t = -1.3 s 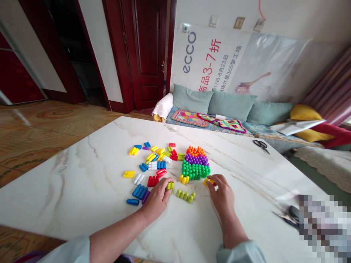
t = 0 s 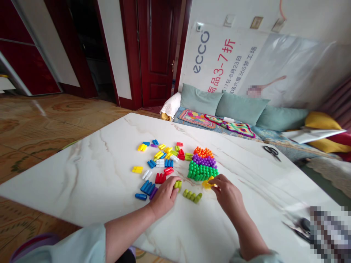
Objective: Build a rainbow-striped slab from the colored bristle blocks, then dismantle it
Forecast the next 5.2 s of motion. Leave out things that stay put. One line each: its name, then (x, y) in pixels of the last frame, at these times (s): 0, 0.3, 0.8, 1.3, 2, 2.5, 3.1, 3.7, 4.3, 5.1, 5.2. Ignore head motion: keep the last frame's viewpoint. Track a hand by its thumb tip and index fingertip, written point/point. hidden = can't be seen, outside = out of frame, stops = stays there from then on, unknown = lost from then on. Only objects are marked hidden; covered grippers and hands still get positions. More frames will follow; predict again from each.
small lime green block: (178, 185) (178, 184) (178, 185) (178, 185) (178, 184) (202, 172) (189, 179) stops
small lime green block: (198, 197) (198, 197) (198, 197) (198, 197) (198, 197) (198, 197) (198, 197) (202, 194) (198, 185) (198, 180) (198, 180)
left hand: (176, 189)/(182, 182) (176, 189)/(182, 181) (175, 189)/(182, 181) (176, 189)/(182, 181) (175, 180)/(175, 181) (179, 184)/(179, 175) stops
right hand: (213, 185)/(208, 183) (213, 181)/(209, 177) (196, 200)/(195, 190) (193, 199)/(190, 197) (179, 191)/(180, 180) (202, 176)/(201, 172) (194, 178)/(192, 177) (201, 196)/(199, 189) (200, 190)/(198, 193) (191, 198)/(188, 193) (195, 195)/(191, 192)

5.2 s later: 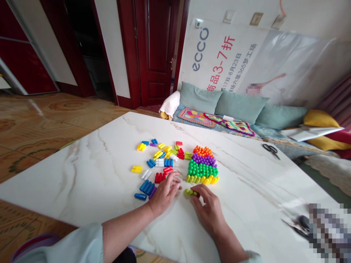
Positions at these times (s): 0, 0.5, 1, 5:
lime green three-peg block: (191, 193) (191, 183) stops
left hand: (179, 184)/(181, 176) (179, 184)/(181, 176) (179, 184)/(180, 175) outside
right hand: (195, 195)/(191, 192) (199, 189)/(199, 188) (191, 196)/(190, 195) (218, 244)/(208, 220)

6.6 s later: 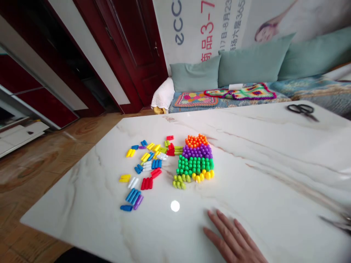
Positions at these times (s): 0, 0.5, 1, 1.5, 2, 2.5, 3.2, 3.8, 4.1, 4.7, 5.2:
red three-peg block: (147, 183) (147, 183) (147, 183) (153, 184) (167, 203) (180, 205) (182, 202) (177, 207) stops
yellow peg block: (145, 157) (145, 157) (145, 157) (145, 157) (145, 157) (145, 157) (145, 157) (145, 157) (145, 157) (148, 156) (141, 151)
right hand: outside/(204, 232) (211, 251)/(218, 214) (215, 212)/(221, 188) stops

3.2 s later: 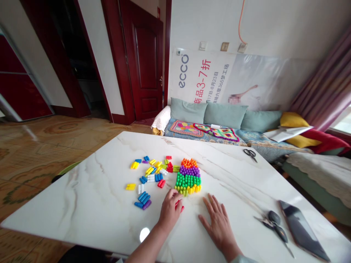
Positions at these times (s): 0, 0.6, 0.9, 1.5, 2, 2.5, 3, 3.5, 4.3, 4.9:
lime green three-peg block: (184, 192) (184, 192) (184, 192) (184, 192) (184, 192) (184, 192) (184, 192) (183, 196) (182, 202) (185, 207)
yellow peg block: (150, 170) (150, 170) (150, 170) (152, 170) (148, 165) (163, 210) (161, 202) stops
left hand: (180, 200)/(185, 197) (172, 211)/(177, 205) (143, 214)/(146, 198) (150, 175)/(153, 166) (147, 166)/(150, 162) (161, 211)/(165, 206) (159, 205)/(162, 199) stops

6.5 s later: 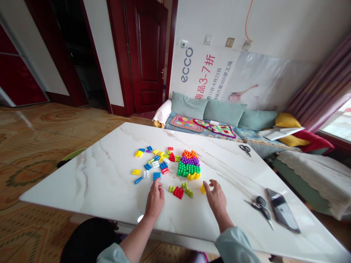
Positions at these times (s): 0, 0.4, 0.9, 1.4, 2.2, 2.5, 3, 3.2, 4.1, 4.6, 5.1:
red three-peg block: (179, 193) (179, 193) (179, 193) (179, 193) (164, 185) (159, 183) stops
yellow peg block: (203, 189) (196, 177) (184, 179) stops
yellow peg block: (139, 153) (139, 153) (139, 153) (139, 153) (139, 153) (139, 153) (142, 152) (148, 157) (183, 185) stops
left hand: (161, 188)/(160, 179) (161, 188)/(161, 179) (161, 188)/(161, 179) (161, 188)/(161, 179) (165, 188)/(167, 176) (164, 190)/(166, 180) (145, 153)/(142, 148) (142, 152)/(138, 148) (164, 157)/(165, 148) (157, 162)/(163, 155) (162, 161)/(162, 156)
right hand: (208, 184)/(210, 181) (197, 179)/(194, 175) (190, 175)/(185, 176) (190, 180)/(183, 177) (160, 189)/(158, 176) (187, 199)/(181, 198) (199, 206)/(195, 197) stops

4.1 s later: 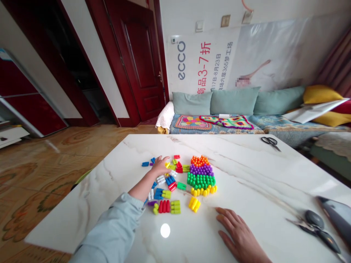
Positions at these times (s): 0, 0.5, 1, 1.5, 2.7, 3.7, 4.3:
yellow peg block: (168, 165) (167, 169) (169, 167) (170, 168) (186, 204) stops
yellow peg block: hidden hidden hidden hidden (183, 174) (187, 197) (187, 197)
yellow peg block: (140, 193) (140, 193) (140, 193) (140, 193) (140, 193) (141, 192) (177, 235)
left hand: (169, 170)/(170, 158) (163, 176)/(169, 166) (168, 174)/(168, 167) (170, 171)/(174, 168) (183, 179)/(182, 173) (138, 195)/(144, 187) (176, 242)/(183, 229)

